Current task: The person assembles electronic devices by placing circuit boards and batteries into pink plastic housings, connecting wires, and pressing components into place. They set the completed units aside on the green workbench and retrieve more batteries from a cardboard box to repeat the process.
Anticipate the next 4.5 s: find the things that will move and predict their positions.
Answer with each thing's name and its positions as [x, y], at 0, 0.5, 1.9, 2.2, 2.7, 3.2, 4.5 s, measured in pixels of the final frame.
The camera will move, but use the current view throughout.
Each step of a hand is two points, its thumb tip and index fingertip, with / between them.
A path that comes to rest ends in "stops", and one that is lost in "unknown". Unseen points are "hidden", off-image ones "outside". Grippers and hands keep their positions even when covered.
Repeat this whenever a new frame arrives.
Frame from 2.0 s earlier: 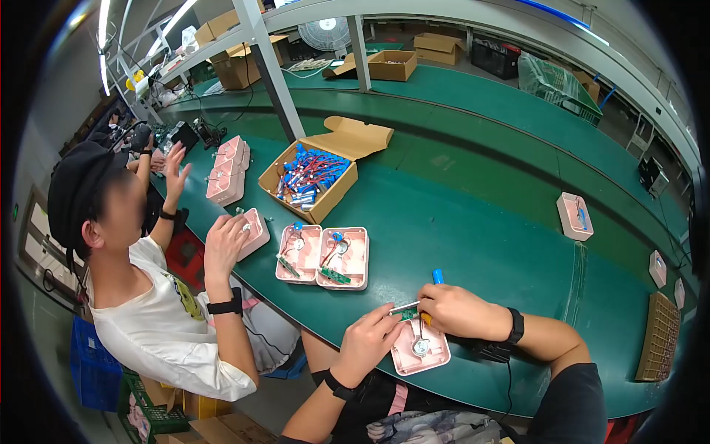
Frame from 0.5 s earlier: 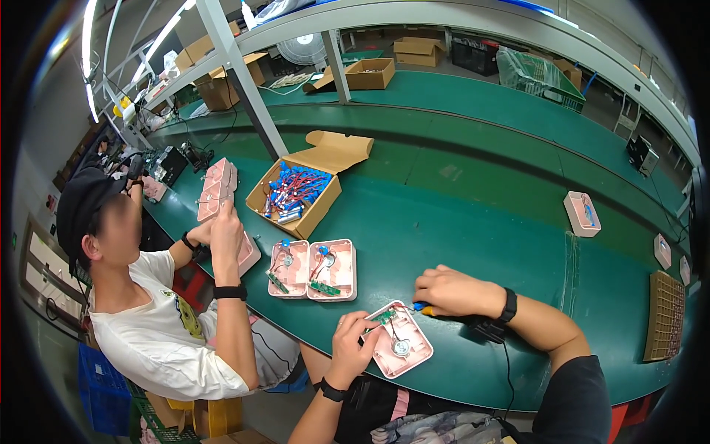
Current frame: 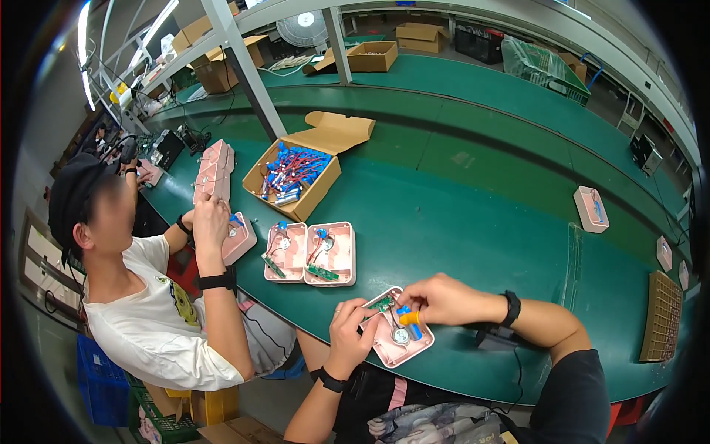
pink plastic housing: [399, 329] [397, 330] [510, 169] [534, 183] stops
pink plastic housing: [330, 253] [330, 253] [363, 273] [389, 298] [383, 304] [384, 310] [404, 340]
blue battery: [410, 322] [410, 324] [520, 168] [542, 180] stops
blue battery: [322, 236] [322, 236] [363, 255] [401, 288] [405, 269] hidden [438, 270]
green circuit board: [322, 272] [322, 272] [345, 288] [365, 299] [370, 283] [381, 293] [382, 312]
left hand: [376, 318]/[374, 311] [376, 318]/[374, 312] [365, 323]/[355, 301] [367, 332]/[361, 316] [360, 295]/[353, 290] [367, 293]/[363, 290] [389, 324]/[383, 311]
right hand: [412, 318]/[398, 304] [414, 316]/[405, 304] [481, 191]/[488, 171] [415, 296]/[403, 277] [406, 282]/[394, 273] [405, 300]/[390, 292] [410, 315]/[405, 307]

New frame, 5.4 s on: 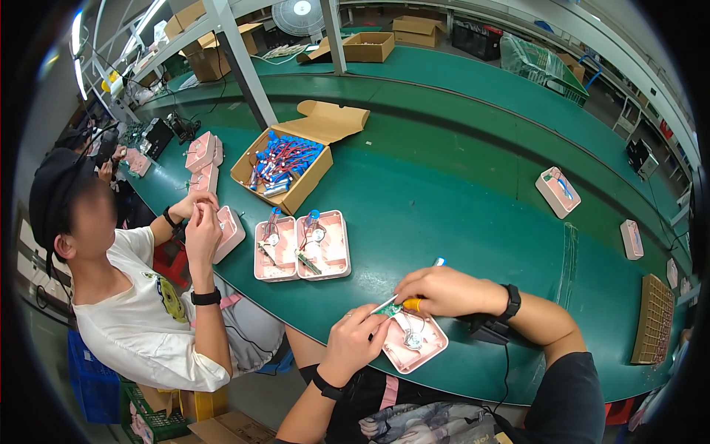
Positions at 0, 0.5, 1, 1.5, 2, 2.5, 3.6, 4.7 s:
pink plastic housing: [413, 337] [398, 323] [371, 316] [359, 316] [353, 333] [352, 369] [374, 326] [378, 316]
blue battery: [439, 263] [424, 283] [381, 274] [381, 274] [381, 274] hidden [392, 300] [384, 300]
green circuit board: [389, 309] [374, 301] [357, 290] [356, 291] [364, 296] [391, 315] [368, 302] [364, 300]
left hand: [385, 322]/[382, 318] [371, 315]/[367, 315] [351, 306]/[350, 309] [351, 307]/[350, 310] [365, 309]/[361, 310] [384, 326]/[380, 324] [367, 316]/[363, 316] [364, 315]/[358, 318]
right hand: [414, 305]/[400, 301] [419, 290]/[405, 282] [414, 310]/[399, 307] [415, 308]/[407, 309] [433, 304]/[426, 309] [407, 290]/[389, 284] [401, 301]/[386, 287] [402, 332]/[399, 301]

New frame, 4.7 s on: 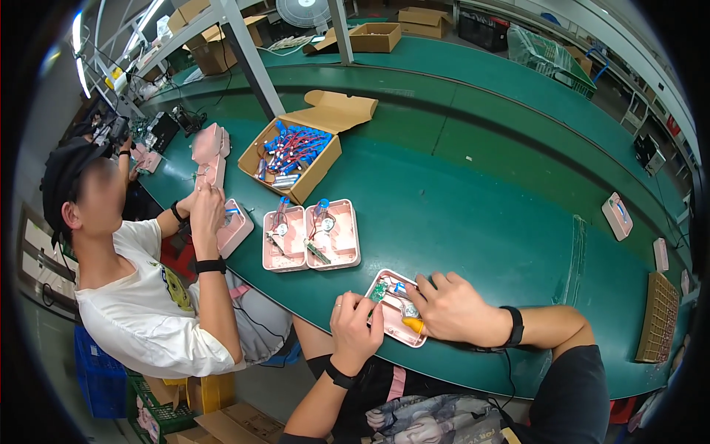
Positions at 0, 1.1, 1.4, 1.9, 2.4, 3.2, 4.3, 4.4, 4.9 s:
pink plastic housing: [398, 307] [518, 159] [575, 178] stops
pink plastic housing: [332, 234] [377, 271] [384, 282] [387, 288] [395, 300] [409, 314] [415, 323] [415, 323] [403, 305]
blue battery: [403, 291] [526, 157] [583, 178] stops
blue battery: [322, 209] [394, 251] [409, 270] [422, 239] [431, 244] [431, 244] [431, 244] [431, 244] [422, 264]
green circuit board: [317, 253] [351, 273] [360, 274] [370, 270] [392, 273] [386, 292] [398, 290] [398, 290] [377, 286]
left hand: [379, 306]/[373, 309] [367, 310]/[356, 295] [360, 300]/[350, 285] [359, 273]/[359, 273] [377, 284]/[371, 269] [387, 301]/[376, 275] [392, 304]/[392, 298] [393, 304]/[393, 298] [377, 299]/[374, 296]
right hand: [418, 323]/[415, 292] [504, 179]/[520, 151] [467, 203]/[462, 176] [416, 254]/[403, 234] [414, 283]/[402, 274] [416, 284]/[407, 276] [421, 295]/[411, 289] [420, 294]/[410, 289] [426, 266]/[413, 255]

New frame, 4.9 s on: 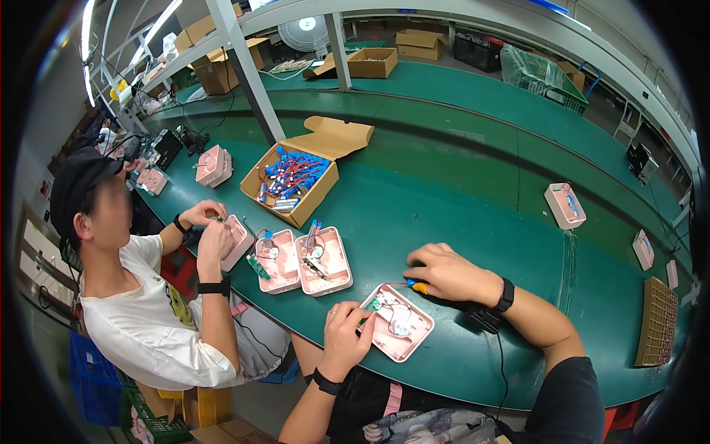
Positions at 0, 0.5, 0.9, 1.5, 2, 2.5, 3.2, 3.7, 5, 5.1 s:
pink plastic housing: [397, 323] [380, 314] [376, 312] [379, 316] [382, 318] [392, 338] [388, 319] hidden [391, 319] [388, 320]
blue battery: [415, 284] [371, 278] [371, 278] [371, 278] [372, 281] [382, 294] [401, 289] [396, 307] [395, 303] [392, 302]
green circuit board: [373, 305] [361, 298] [359, 297] [363, 300] [368, 302] [369, 320] [366, 305] hidden [370, 304] [371, 303]
left hand: [373, 318]/[369, 316] [357, 312]/[356, 313] [355, 312]/[354, 312] [364, 316]/[361, 314] [368, 318]/[366, 316] [364, 334]/[362, 329] [365, 319]/[361, 318] unknown
right hand: [420, 286]/[407, 276] [412, 320]/[400, 316] [408, 312]/[400, 315] [407, 307]/[399, 296] [404, 326]/[394, 310] [407, 308]/[393, 294] [418, 302]/[401, 286] [411, 321]/[399, 307] [419, 321]/[418, 316] [415, 322]/[407, 314]

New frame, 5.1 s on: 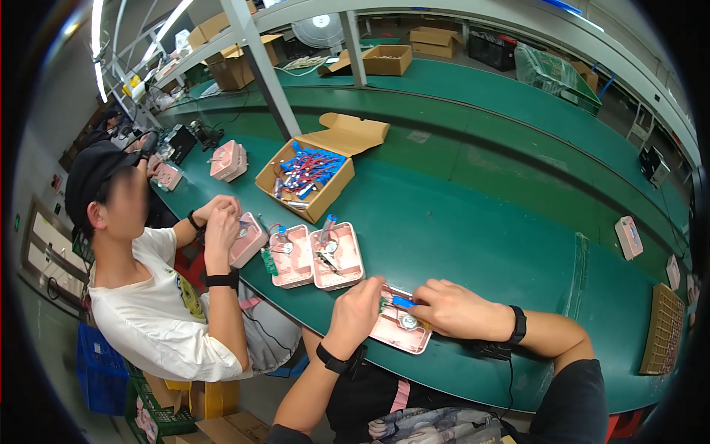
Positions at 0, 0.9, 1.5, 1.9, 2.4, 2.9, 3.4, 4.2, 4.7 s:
pink plastic housing: [399, 320] [467, 235] [530, 198] stops
pink plastic housing: [336, 255] [362, 275] [383, 295] [390, 299] [394, 303] [405, 310] [407, 334] [402, 340] [402, 342]
blue battery: [404, 302] [484, 226] [540, 197] stops
blue battery: [328, 226] [373, 251] [404, 289] [413, 266] [401, 265] [386, 263] [368, 261] stops
green circuit board: [328, 262] [348, 275] [369, 288] [379, 281] [384, 281] [384, 270] [381, 305] [377, 313] [377, 313]
left hand: [380, 288]/[380, 284] [356, 305]/[346, 297] [372, 292]/[360, 284] [373, 286]/[368, 282] [382, 286]/[377, 279] [379, 311]/[366, 282] [388, 319]/[378, 288] [386, 325]/[376, 304] [382, 323]/[377, 311]
right hand: [426, 322]/[418, 313] [490, 251]/[500, 221] [453, 274]/[437, 250] [417, 282]/[407, 264] [408, 292]/[393, 282] [410, 282]/[404, 273] [412, 303]/[398, 300] [408, 317]/[397, 307] [404, 315]/[397, 306]

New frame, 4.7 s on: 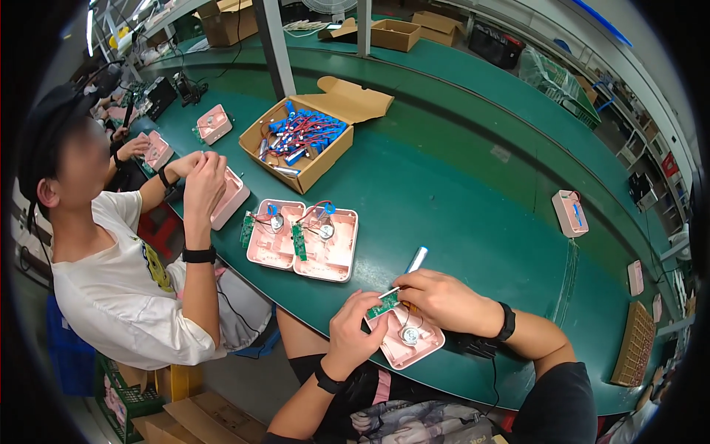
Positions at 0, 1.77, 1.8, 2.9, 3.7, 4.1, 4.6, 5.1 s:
pink plastic housing: [408, 336] [378, 295] [378, 295] [382, 297] [393, 305] [395, 306] [394, 303] hidden
blue battery: [417, 260] [417, 260] [417, 260] [388, 255] [383, 254] [416, 259] [402, 276] [390, 283]
green circuit board: [383, 305] [357, 274] [357, 274] [358, 277] [373, 282] [375, 283] [370, 281] hidden
left hand: [384, 314]/[379, 301] [351, 292]/[353, 293] [351, 292]/[352, 293] [356, 293]/[354, 289] [366, 297]/[363, 293] stops
right hand: [409, 307]/[402, 297] [405, 303]/[395, 299] [404, 303]/[394, 300] [415, 280]/[402, 274] [401, 270]/[387, 254] [417, 271]/[399, 252] [415, 291]/[391, 273] [404, 288]/[390, 275]

